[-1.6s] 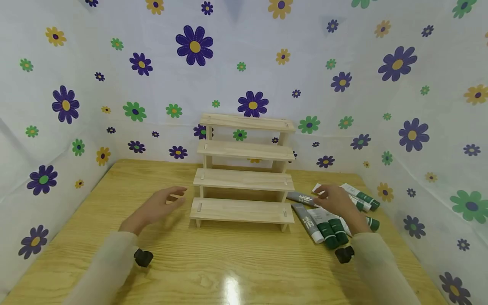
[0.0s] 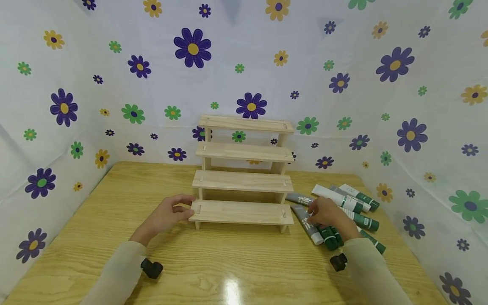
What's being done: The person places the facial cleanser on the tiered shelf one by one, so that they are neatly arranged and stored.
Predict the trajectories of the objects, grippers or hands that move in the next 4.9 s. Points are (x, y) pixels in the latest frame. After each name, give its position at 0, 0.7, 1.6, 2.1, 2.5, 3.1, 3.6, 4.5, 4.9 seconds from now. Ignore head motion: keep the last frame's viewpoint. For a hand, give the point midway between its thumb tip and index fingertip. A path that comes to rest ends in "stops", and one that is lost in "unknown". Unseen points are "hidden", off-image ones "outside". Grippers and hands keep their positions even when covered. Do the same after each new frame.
gray cleanser tube with white cap: (307, 225) (306, 224) (305, 223) (308, 218) (311, 211) (315, 194) (312, 178) (295, 150) (287, 133)
right hand: (308, 216) (305, 221) (303, 220) (307, 215) (311, 209) (315, 193) (312, 177) (297, 148) (290, 137)

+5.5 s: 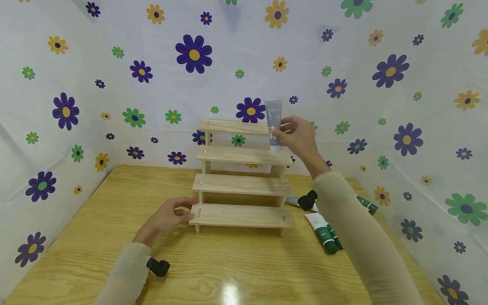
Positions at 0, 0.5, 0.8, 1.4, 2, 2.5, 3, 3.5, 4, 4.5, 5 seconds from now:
gray cleanser tube with white cap: (274, 126) (269, 118) (265, 114) (258, 110) (242, 104) (232, 103) (226, 104) stops
right hand: (276, 128) (271, 121) (268, 118) (260, 114) (245, 108) (236, 107) (230, 109) (230, 108) (230, 109) (244, 115) (259, 124)

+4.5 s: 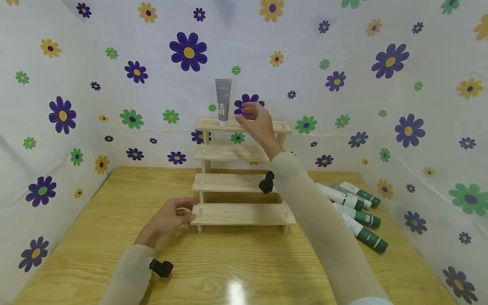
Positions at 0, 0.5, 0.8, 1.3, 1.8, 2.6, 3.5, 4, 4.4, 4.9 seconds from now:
right hand: (241, 112) (257, 121) (266, 128) (285, 141) (297, 153) (311, 171) (321, 183) (322, 195) (323, 202) (323, 212)

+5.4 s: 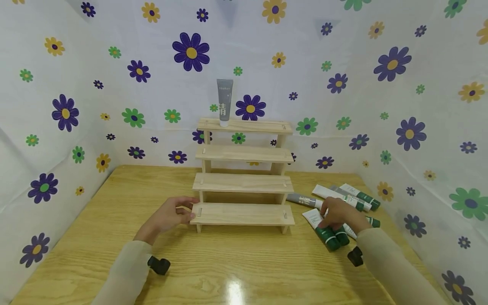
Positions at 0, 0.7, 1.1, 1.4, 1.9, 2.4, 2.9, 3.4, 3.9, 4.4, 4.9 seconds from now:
white and green cleanser tube: (322, 230) (319, 229) (318, 226) (318, 217) (317, 201) (310, 185) (302, 173) (296, 162) (291, 155) (286, 151) (283, 150)
right hand: (320, 219) (318, 222) (317, 220) (316, 211) (315, 196) (309, 180) (302, 169) (296, 158) (293, 151) (287, 147) (286, 146)

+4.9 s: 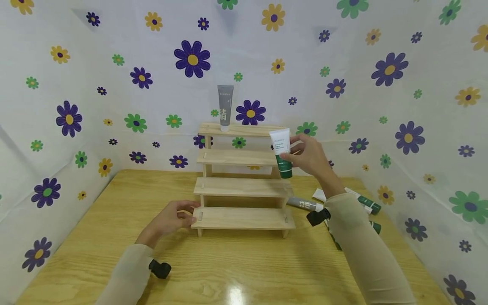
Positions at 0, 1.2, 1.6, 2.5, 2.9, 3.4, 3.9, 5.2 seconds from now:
white and green cleanser tube: (283, 153) (279, 150) (278, 147) (276, 136) (274, 126) (265, 118) (262, 114) (254, 112)
right hand: (285, 150) (281, 145) (280, 143) (280, 133) (278, 123) (269, 115) (266, 111) (258, 110)

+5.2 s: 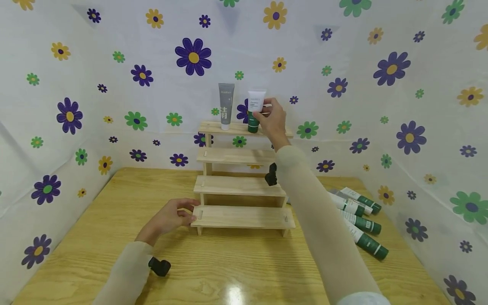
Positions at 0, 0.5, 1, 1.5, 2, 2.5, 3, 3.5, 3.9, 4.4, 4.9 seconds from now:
right hand: (259, 109) (258, 109) (257, 109) (258, 109) (259, 110) (270, 111) (289, 120) (304, 139) (315, 154) (323, 171) (328, 182)

